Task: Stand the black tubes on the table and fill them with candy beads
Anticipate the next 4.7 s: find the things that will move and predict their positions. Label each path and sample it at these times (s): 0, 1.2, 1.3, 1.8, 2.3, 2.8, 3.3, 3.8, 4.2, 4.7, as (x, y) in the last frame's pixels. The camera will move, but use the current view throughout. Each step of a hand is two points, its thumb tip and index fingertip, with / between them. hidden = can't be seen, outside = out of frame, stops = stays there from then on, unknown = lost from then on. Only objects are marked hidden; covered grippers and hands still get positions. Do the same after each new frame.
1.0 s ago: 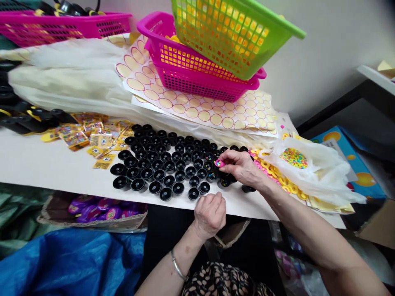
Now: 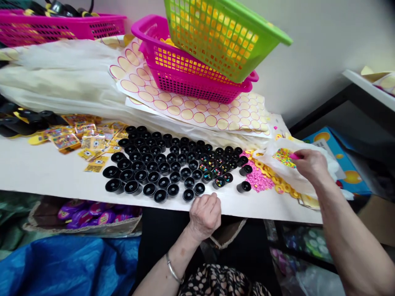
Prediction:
small pink scoop: (294, 156) (283, 153) (289, 153) (227, 195) (211, 193) (254, 173) (288, 158) (279, 154) (283, 157) (289, 155)
black tube: (188, 195) (188, 195) (188, 195) (188, 195) (188, 195) (194, 197) (196, 194) stops
left hand: (217, 205)/(221, 200) (207, 216)/(214, 214) (200, 216)/(203, 213) (193, 208)/(187, 201) (199, 207)/(191, 196) (200, 203)/(191, 191) (203, 197)/(193, 188) stops
right hand: (290, 159)/(288, 157) (282, 156)/(283, 155) (285, 157)/(288, 154) (227, 205)/(227, 195) (217, 194)/(210, 195) (211, 192)/(208, 193) (288, 163)/(282, 158) (280, 160)/(276, 159) (282, 160)/(281, 160) (286, 160)/(285, 157)

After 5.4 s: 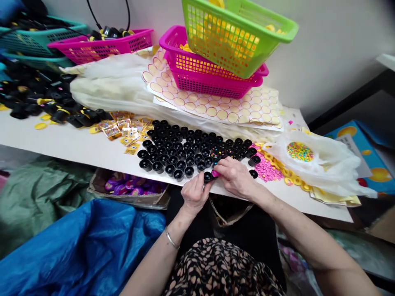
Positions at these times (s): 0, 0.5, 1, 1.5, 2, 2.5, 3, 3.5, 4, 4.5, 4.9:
small pink scoop: (215, 173) (217, 167) (300, 157) (289, 148) (290, 144) (217, 155) (261, 149) (302, 145) (292, 147) (275, 138) (211, 149)
black tube: (208, 177) (206, 177) (209, 173) (217, 169) (219, 168) (216, 171) stops
black tube: (213, 172) (213, 172) (217, 171) (224, 168) stops
left hand: (211, 182)/(204, 172) (210, 181)/(204, 172) (214, 179)/(207, 168) (220, 175)/(213, 163) (219, 175)/(214, 165) (216, 177)/(212, 167) stops
right hand: (221, 175)/(216, 177) (223, 168)/(219, 170) (302, 159)/(301, 157) (291, 153)/(286, 152) (284, 149)/(285, 146) (219, 154)/(217, 157) (217, 156)/(214, 159) (295, 147)/(293, 146) (289, 150)/(289, 150) (269, 145)/(273, 140) (215, 149)/(212, 152)

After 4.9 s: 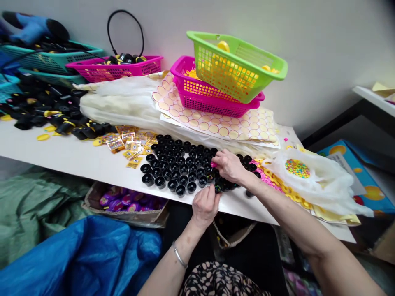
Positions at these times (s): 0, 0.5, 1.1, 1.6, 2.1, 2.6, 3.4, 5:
small pink scoop: (214, 164) (231, 158) (263, 157) (291, 157) (218, 155) (238, 147) (291, 158) hidden
left hand: (218, 193)/(215, 184) (218, 193)/(215, 184) (220, 190)/(217, 182) (219, 191)/(217, 182) (218, 193)/(215, 184) (218, 193)/(215, 183) (219, 201)/(219, 192) (204, 198)/(205, 193)
right hand: (218, 165)/(215, 167) (235, 161)/(231, 162) (286, 165)/(284, 164) (286, 162)/(289, 158) (222, 156)/(219, 158) (243, 150)/(238, 152) (287, 162)/(289, 159) unknown

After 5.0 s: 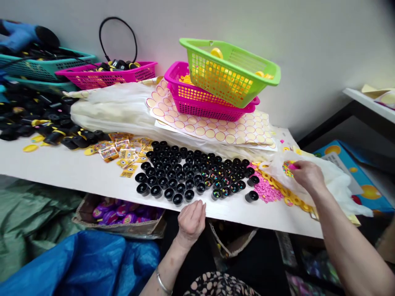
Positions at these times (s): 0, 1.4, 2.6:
small pink scoop: hidden (215, 161) (293, 161)
left hand: (203, 207)/(204, 202) (203, 208)/(205, 203) (202, 172)/(202, 170)

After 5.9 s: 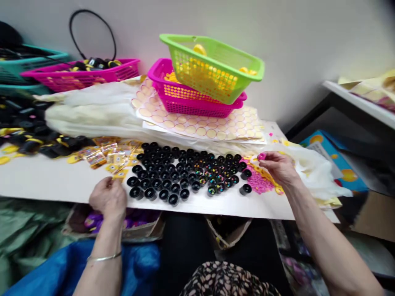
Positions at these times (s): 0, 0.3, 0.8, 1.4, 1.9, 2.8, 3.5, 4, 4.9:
small pink scoop: (262, 156) (207, 171) (243, 167) (274, 164) (264, 166) (232, 170) (263, 161) (277, 157) (276, 160)
right hand: (258, 163)/(261, 156) (208, 176)/(206, 173) (198, 179)/(196, 181) (277, 167)/(275, 166) (276, 164)/(274, 162) (233, 175)/(232, 171) (200, 188)/(200, 191) (275, 161)/(272, 159) (270, 166)/(274, 161)

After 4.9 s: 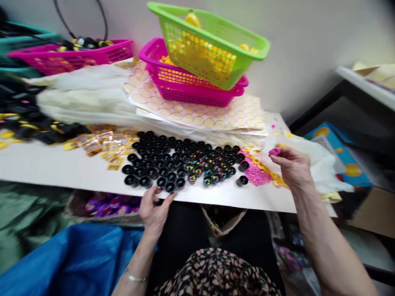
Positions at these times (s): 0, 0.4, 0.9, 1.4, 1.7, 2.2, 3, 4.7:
small pink scoop: (274, 152) (188, 182) hidden hidden hidden (268, 165) hidden hidden
right hand: (268, 158)/(272, 153) (192, 183)/(188, 187) (189, 181)/(186, 184) unknown

